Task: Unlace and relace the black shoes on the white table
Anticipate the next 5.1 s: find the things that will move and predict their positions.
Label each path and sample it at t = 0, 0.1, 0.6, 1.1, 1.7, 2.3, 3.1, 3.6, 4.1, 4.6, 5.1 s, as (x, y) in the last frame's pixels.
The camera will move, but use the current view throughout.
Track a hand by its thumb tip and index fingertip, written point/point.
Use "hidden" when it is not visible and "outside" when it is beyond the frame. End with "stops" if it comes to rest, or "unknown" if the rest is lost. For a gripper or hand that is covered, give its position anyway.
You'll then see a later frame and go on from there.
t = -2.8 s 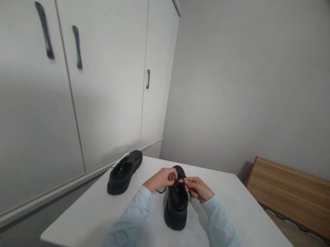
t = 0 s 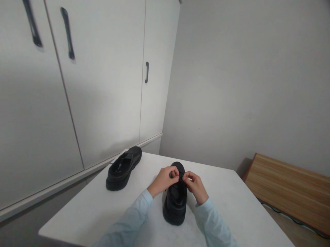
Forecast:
black leather shoe: (175, 196) (175, 196) (175, 196) (175, 196) (175, 196) (175, 196) (175, 188) (175, 187) (200, 176) (216, 178) (216, 178)
black shoelace: (181, 176) (181, 177) (180, 177) (180, 176) (179, 176) (178, 177) (177, 177) (178, 176) (204, 167) (221, 170) (222, 170)
left hand: (177, 178)/(179, 178) (176, 178)/(178, 179) (173, 177)/(174, 178) (175, 176)/(173, 178) (174, 176)/(170, 179) (172, 174)/(169, 178) (167, 176)/(168, 177) (165, 176)/(166, 178) stops
right hand: (182, 177)/(184, 180) (183, 178)/(185, 180) (187, 180)/(187, 180) (185, 179)/(187, 182) (185, 178)/(189, 184) (184, 180)/(188, 186) (169, 214)/(169, 197) (177, 204)/(171, 197) (205, 184)/(203, 179) (222, 185)/(221, 180) unknown

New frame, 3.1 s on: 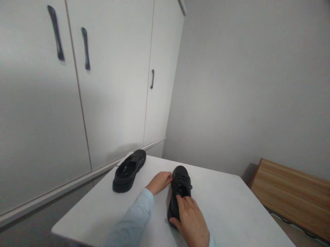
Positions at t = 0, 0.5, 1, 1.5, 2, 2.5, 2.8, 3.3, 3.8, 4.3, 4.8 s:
black leather shoe: (180, 192) (180, 191) (204, 181) (221, 183) (221, 183) (221, 184) (225, 187) stops
black leather shoe: (129, 172) (129, 172) (129, 172) (129, 172) (129, 172) (129, 172) (129, 172) (131, 166) (135, 168) (156, 172) (181, 187)
black shoelace: (183, 181) (183, 180) (209, 172) (226, 175) stops
left hand: (171, 179)/(172, 181) (170, 179)/(170, 182) (169, 179)/(170, 182) (168, 179)/(169, 182) (168, 179)/(169, 182) (167, 178)/(168, 181) (163, 174)/(163, 172) (128, 181)/(132, 171) (136, 178)/(140, 174) (158, 185)/(164, 180) (184, 208)/(191, 201)
right hand: (175, 218)/(175, 201) (183, 208)/(177, 201) (210, 189)/(208, 184) (227, 191)/(225, 185) unknown

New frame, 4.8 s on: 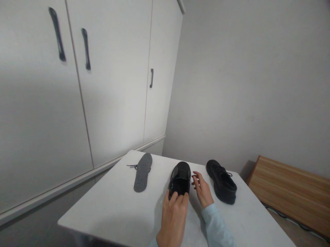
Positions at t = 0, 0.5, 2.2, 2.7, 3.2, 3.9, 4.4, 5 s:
black leather shoe: (179, 183) (182, 189) (186, 196) stops
gray insole: (143, 173) (143, 173) hidden (166, 187) (166, 190) (166, 195) stops
black shoelace: (134, 167) (134, 167) (134, 167) (134, 167) (134, 167) (150, 167) (154, 167) (164, 166)
left hand: (182, 201)/(188, 195) (190, 207)/(194, 199) unknown
right hand: (194, 177)/(192, 173) (189, 182)/(188, 173) (188, 183)/(188, 174) (192, 182)/(192, 174) stops

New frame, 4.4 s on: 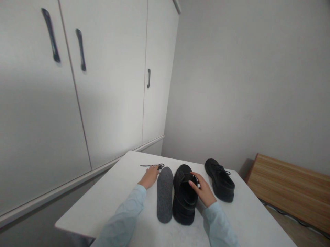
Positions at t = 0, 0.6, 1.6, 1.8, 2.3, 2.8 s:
black leather shoe: (185, 196) (185, 196) (182, 195) (181, 196) (179, 191) (180, 192)
gray insole: (165, 195) (165, 195) (152, 203) (151, 206) (182, 214) (185, 218)
black shoelace: (152, 167) (161, 167) stops
right hand: (190, 181)/(190, 173) (191, 181)/(190, 173) (188, 185)/(187, 175) (188, 184)/(186, 177) stops

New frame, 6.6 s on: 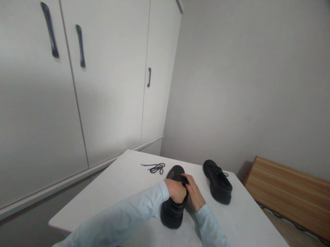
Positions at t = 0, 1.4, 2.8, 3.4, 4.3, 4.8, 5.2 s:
black shoelace: (156, 168) (156, 168) (156, 168) (153, 170) (148, 168) (147, 167) (147, 174)
right hand: (187, 184)/(182, 176) (185, 185)/(181, 176) (185, 186)/(180, 181) (180, 176)/(176, 171) (180, 179)/(174, 175) (179, 179)/(174, 175) (177, 177)/(175, 179)

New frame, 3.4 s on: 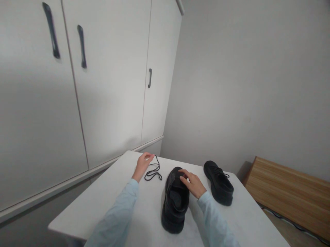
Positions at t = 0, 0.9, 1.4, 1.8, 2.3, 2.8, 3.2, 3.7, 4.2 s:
black shoelace: (154, 172) (149, 169) (148, 169) (148, 176) (149, 176) (150, 176) (151, 175) (152, 176) (154, 177)
left hand: (154, 155)/(152, 158) (169, 175)/(168, 176) (170, 176)/(171, 177) (172, 174)/(172, 176) (172, 173)/(172, 175) (176, 173)/(178, 175) (176, 171)/(176, 175) (181, 171)/(181, 175) (187, 179)/(187, 179)
right hand: (181, 177)/(178, 172) (181, 180)/(175, 176) (180, 180)/(175, 177) (179, 178)/(176, 180) (179, 177)/(176, 178) (181, 177)/(177, 175) (182, 174)/(180, 175) (187, 176)/(187, 173) (191, 179)/(191, 175)

